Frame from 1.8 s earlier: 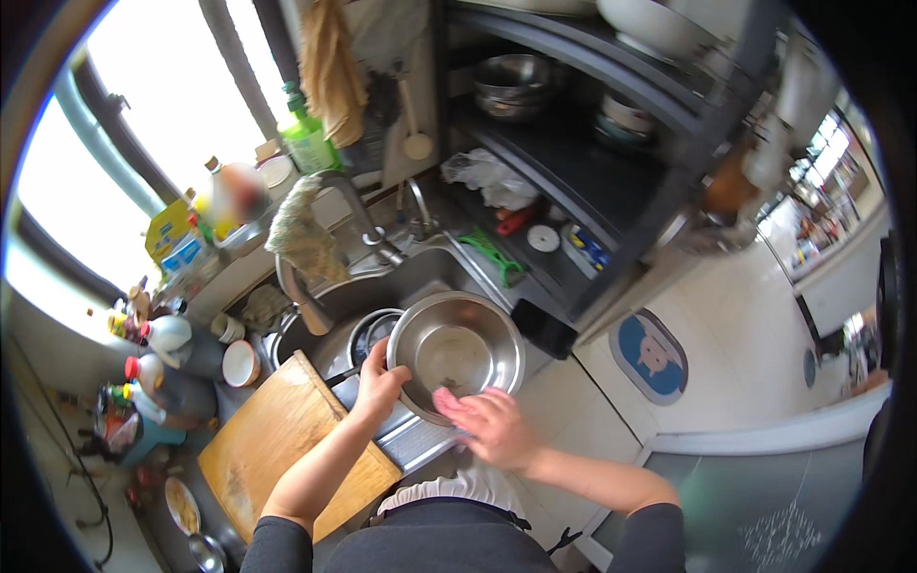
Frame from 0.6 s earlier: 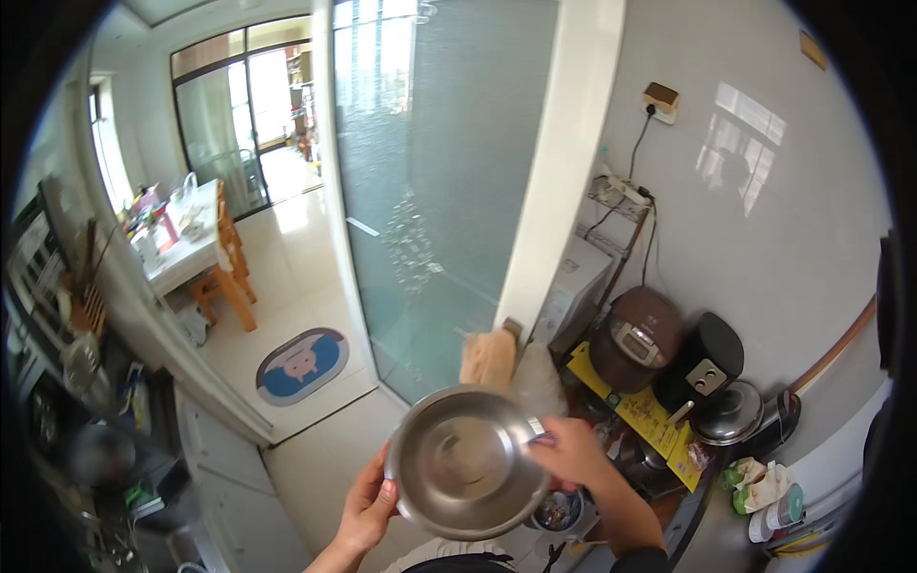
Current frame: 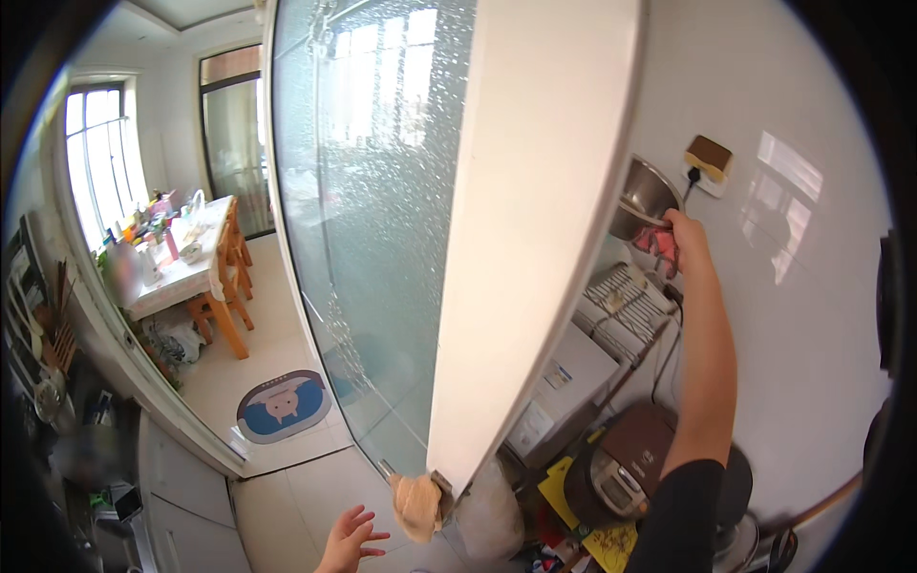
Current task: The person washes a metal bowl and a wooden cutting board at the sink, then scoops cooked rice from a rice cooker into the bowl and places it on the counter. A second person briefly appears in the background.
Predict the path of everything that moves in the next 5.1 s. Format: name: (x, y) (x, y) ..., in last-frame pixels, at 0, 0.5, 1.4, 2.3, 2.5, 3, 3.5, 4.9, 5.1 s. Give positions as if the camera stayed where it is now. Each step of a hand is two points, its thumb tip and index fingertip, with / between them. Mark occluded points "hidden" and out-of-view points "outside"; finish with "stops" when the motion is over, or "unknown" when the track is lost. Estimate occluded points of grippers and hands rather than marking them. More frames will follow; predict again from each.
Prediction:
pink dishcloth: (658, 246) (545, 379) outside hidden hidden hidden hidden hidden hidden
left hand: (369, 526)/(362, 507) (339, 525)/(329, 513) outside outside outside unknown
right hand: (669, 213)/(661, 226) (630, 224)/(626, 236) (157, 555)/(150, 546) unknown

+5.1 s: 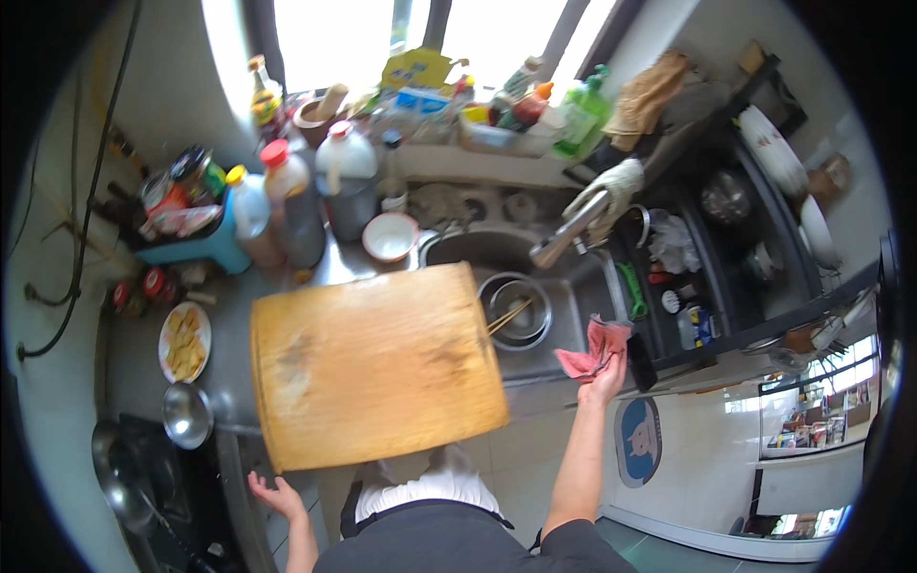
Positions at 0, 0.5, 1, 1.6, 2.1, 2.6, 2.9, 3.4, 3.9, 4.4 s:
pink dishcloth: (596, 348) (712, 193) (693, 82) hidden hidden (685, 88) stops
rectangular wooden cutting board: (378, 367) (378, 367) (378, 367) (378, 367) (365, 383) (354, 504) (365, 435) (132, 29) outside (197, 19)
left hand: (278, 480)/(255, 472) (444, 363)/(427, 337) (460, 355)/(438, 336) (463, 352)/(440, 331) (475, 452)/(463, 425) (411, 565)/outside outside unknown
right hand: (613, 347)/(609, 334) (730, 197)/(732, 187) (683, 77)/(692, 79) (520, 336)/(522, 316) (490, 366)/(490, 367) (534, 353)/(548, 303) (468, 308)/(459, 224) outside outside (352, 1)/outside

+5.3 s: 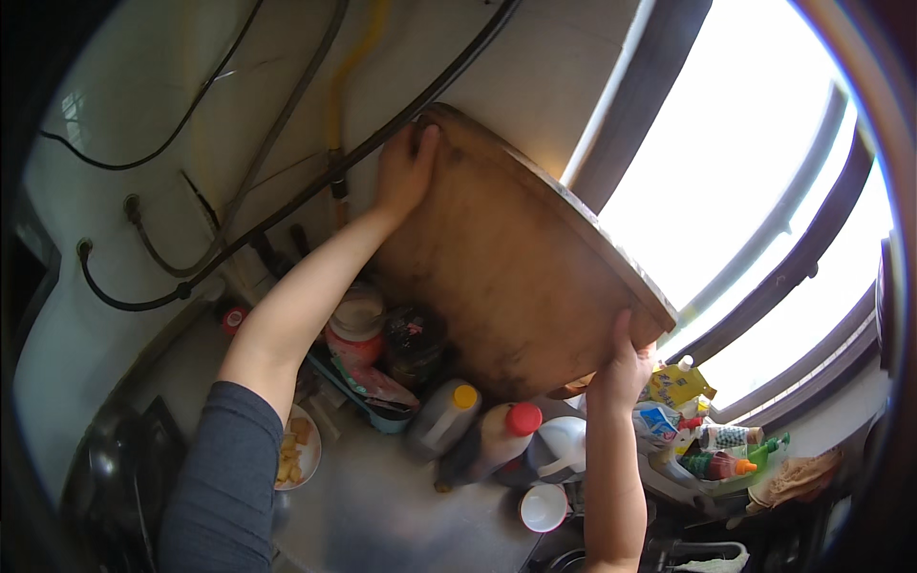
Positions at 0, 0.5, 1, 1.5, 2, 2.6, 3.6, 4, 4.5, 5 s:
pink dishcloth: (819, 486) (819, 486) (819, 486) (819, 486) (819, 486) (824, 459) outside outside outside (788, 567)
rectangular wooden cutting board: (509, 258) (495, 254) (479, 262) stops
small steel bowl: (239, 504) (239, 504) (239, 504) (280, 506) outside outside outside outside outside outside
left hand: (436, 129)/(424, 128) (367, 259)/(360, 230) (236, 522)/(243, 528) (277, 533)/(284, 527) outside outside outside outside outside outside/(541, 570)
right hand: (624, 313)/(634, 303) (602, 270)/(608, 275) (626, 331)/(643, 316) outside outside (833, 452)/(823, 453) outside outside outside unknown

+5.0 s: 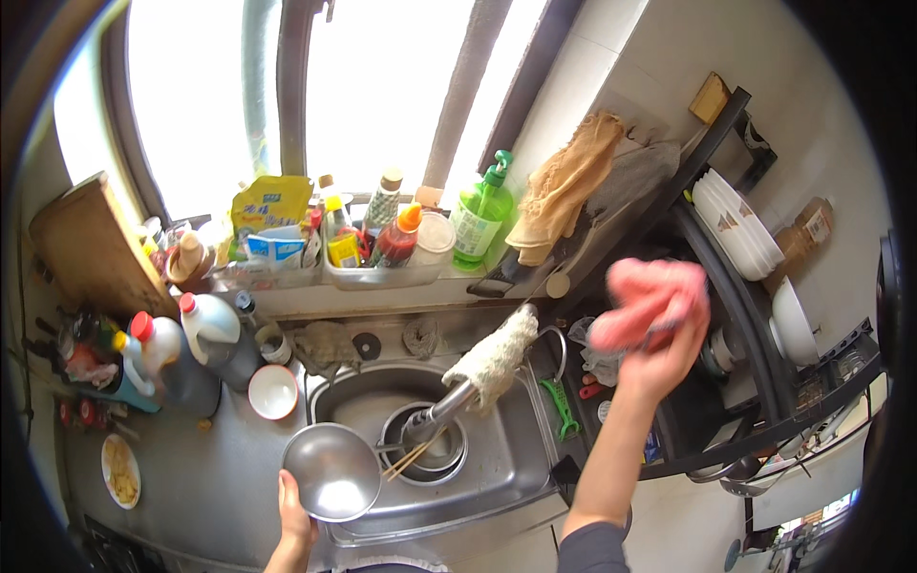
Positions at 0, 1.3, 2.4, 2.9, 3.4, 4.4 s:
pink dishcloth: (648, 304) (618, 176) stops
small steel bowl: (331, 471) (270, 484) (257, 502) (202, 539) (191, 560) (327, 524)
nested steel bowls: hidden (675, 287) (659, 403) (296, 517) (234, 475) (258, 493)
left hand: (280, 470)/(302, 457) (252, 494)/(262, 491) (237, 519)/(251, 510) (189, 559)/(200, 545) outside/(190, 567) (302, 542)/(319, 524)
right hand: (680, 303)/(680, 274) (686, 312)/(681, 310) (671, 426)/(669, 412) (338, 510)/(336, 507) (286, 469)/(288, 444) (719, 532)/(728, 519)

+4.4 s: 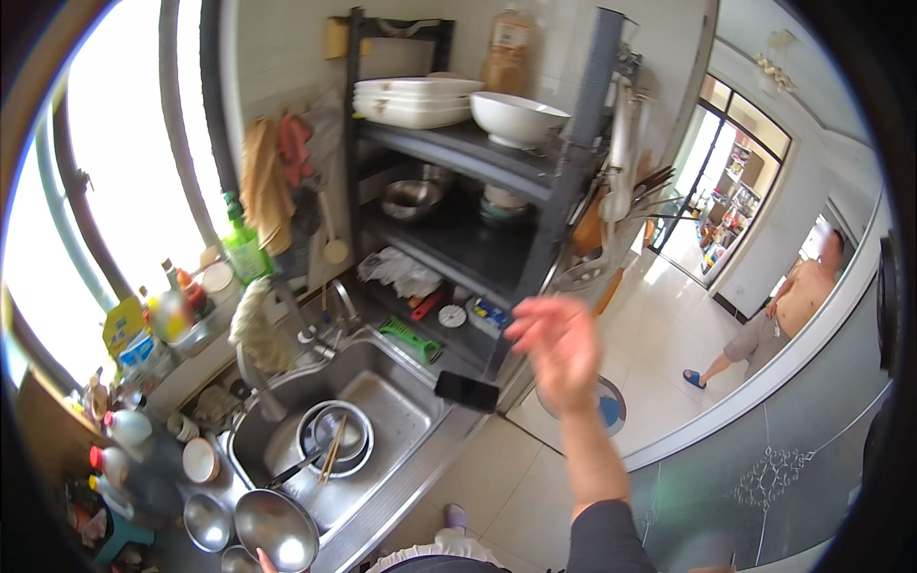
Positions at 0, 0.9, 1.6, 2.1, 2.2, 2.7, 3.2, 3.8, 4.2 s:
small steel bowl: (277, 530) (426, 469) (552, 568) outside outside outside outside outside outside
white rice paddle: hidden (670, 314) outside hidden hidden hidden hidden hidden hidden
left hand: (259, 549)/(270, 533) (410, 479)/(404, 467) (541, 551)/(549, 555) outside outside outside outside outside outside
right hand: (532, 326)/(538, 308) (673, 337)/(673, 332) unknown

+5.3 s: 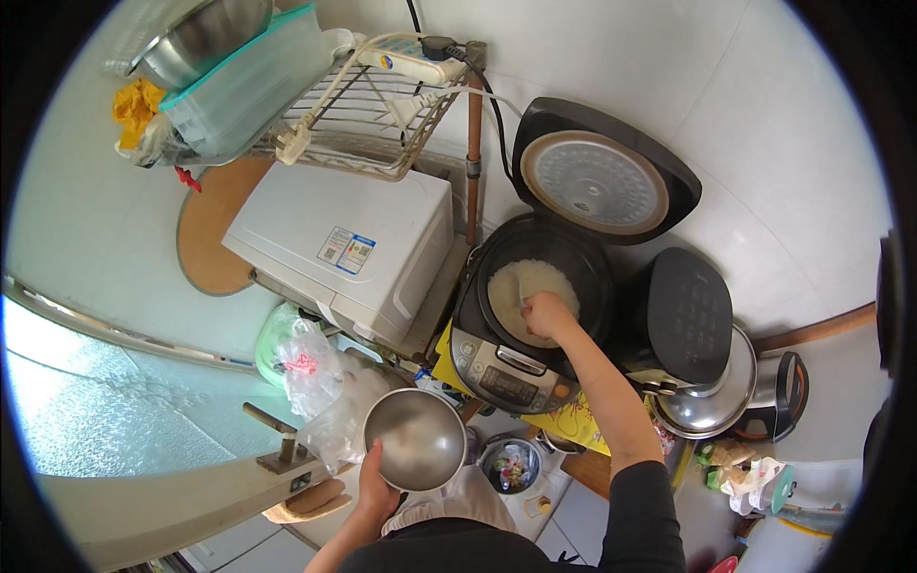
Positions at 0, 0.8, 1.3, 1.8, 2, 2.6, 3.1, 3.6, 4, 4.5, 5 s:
small steel bowl: (414, 438) (417, 357) (496, 291) (480, 293) (442, 301) (417, 345) (419, 360) (423, 336) (477, 328) (461, 357) (460, 370)
white rice paddle: (519, 298) (537, 296) (529, 290) (536, 272) (546, 274) (514, 310) (531, 304) (553, 296) (524, 306) (472, 337) (464, 358)
clump of cooked white rice: hidden (519, 288) (504, 289) (486, 313) (450, 319) (428, 359) (436, 375) (429, 351) (479, 349) (462, 381) (460, 395)
left hand: (376, 442)/(395, 432) (381, 372)/(383, 355) (456, 291)/(458, 289) (430, 298)/(444, 289) (394, 313)/(410, 302) (344, 386)/(364, 348) (356, 401)/(365, 366) (371, 354)/(380, 337) (418, 338)/(431, 322) (383, 373)/(407, 342) (378, 385)/(409, 353)
right hand: (524, 312)/(527, 317) (556, 317)/(547, 319) (565, 351)/(562, 322) (572, 343)/(573, 314) (566, 316)/(565, 300) (522, 317)/(527, 322) (531, 325)/(525, 330) (593, 326)/(582, 317) (579, 376)/(575, 347) (575, 397)/(559, 381) (574, 412)/(567, 399)

